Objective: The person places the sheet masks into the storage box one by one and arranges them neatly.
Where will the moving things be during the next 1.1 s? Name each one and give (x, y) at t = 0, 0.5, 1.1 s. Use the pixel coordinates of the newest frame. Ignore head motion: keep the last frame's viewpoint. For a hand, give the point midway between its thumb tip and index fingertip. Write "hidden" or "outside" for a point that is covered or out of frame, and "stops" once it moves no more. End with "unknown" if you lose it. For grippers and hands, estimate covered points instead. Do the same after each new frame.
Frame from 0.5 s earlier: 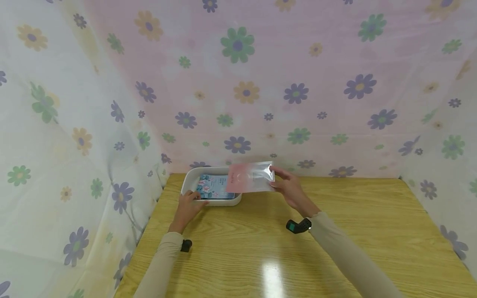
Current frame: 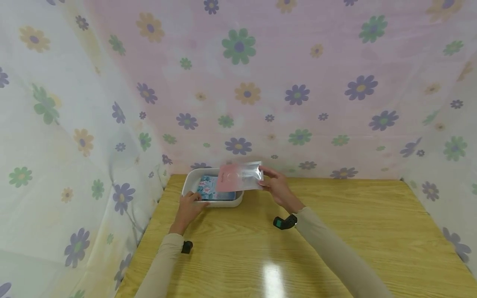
pink and silver sheet mask packet: (240, 176) (231, 178) (221, 179)
right hand: (263, 175) (254, 176) (244, 176)

